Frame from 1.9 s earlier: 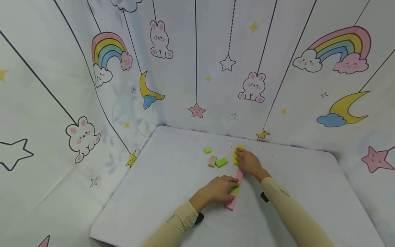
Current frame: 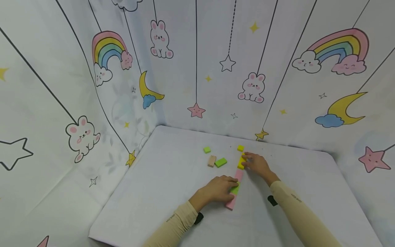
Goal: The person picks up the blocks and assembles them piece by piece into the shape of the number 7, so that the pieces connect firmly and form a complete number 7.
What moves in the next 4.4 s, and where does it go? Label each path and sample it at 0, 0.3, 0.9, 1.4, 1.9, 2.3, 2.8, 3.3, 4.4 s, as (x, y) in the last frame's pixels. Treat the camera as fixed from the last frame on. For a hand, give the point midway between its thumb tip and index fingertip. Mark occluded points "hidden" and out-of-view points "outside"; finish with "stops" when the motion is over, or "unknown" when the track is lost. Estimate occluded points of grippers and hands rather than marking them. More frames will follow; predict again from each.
right hand: (244, 160) (244, 161) (243, 162) (243, 163) (243, 163) (243, 162) (244, 163) (244, 162) (244, 149)

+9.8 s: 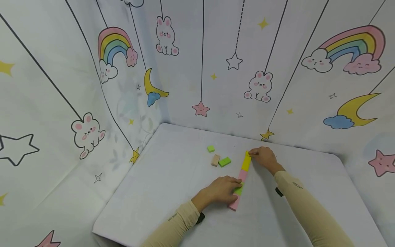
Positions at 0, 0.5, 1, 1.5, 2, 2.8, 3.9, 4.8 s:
left hand: (241, 191) (241, 191) (240, 191) (241, 191) (241, 192) (241, 193) (229, 163) (228, 162)
right hand: (251, 155) (251, 155) (251, 154) (252, 153) (250, 162) (246, 177) (241, 187) (242, 187)

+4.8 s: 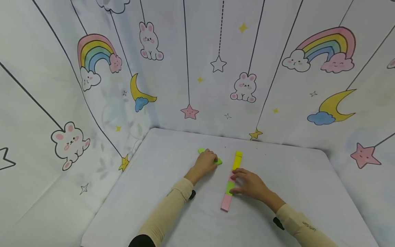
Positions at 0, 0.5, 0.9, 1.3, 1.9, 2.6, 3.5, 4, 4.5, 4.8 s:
long green block: (218, 162) (219, 159) (221, 156) (222, 156) (225, 154) (227, 153) (230, 154) stops
left hand: (218, 163) (219, 159) (221, 156) (222, 155) (225, 154) (228, 153) (231, 154) stops

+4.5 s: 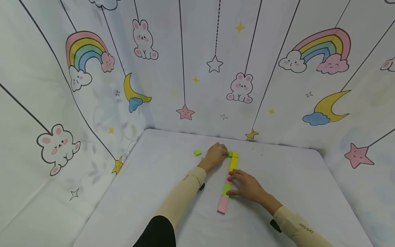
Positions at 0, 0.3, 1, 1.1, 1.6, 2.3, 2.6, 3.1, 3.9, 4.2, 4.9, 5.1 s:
tan wooden block: hidden hidden hidden hidden hidden hidden hidden (204, 162) (206, 161) (207, 160) (209, 156) (210, 155)
left hand: (229, 155) (229, 154) (229, 154) (229, 154) (224, 150) (208, 152) (203, 155) (202, 161) (203, 164) (204, 162) (206, 158) (208, 156)

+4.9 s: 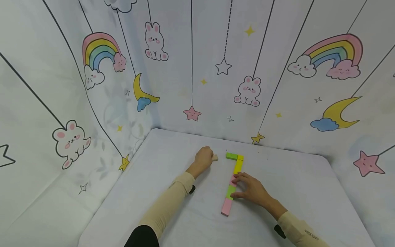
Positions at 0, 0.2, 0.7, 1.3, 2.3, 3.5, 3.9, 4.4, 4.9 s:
tan wooden block: (215, 158) (215, 157) (217, 155) (219, 155) stops
left hand: (212, 159) (213, 157) (215, 155) (217, 154) (220, 154) stops

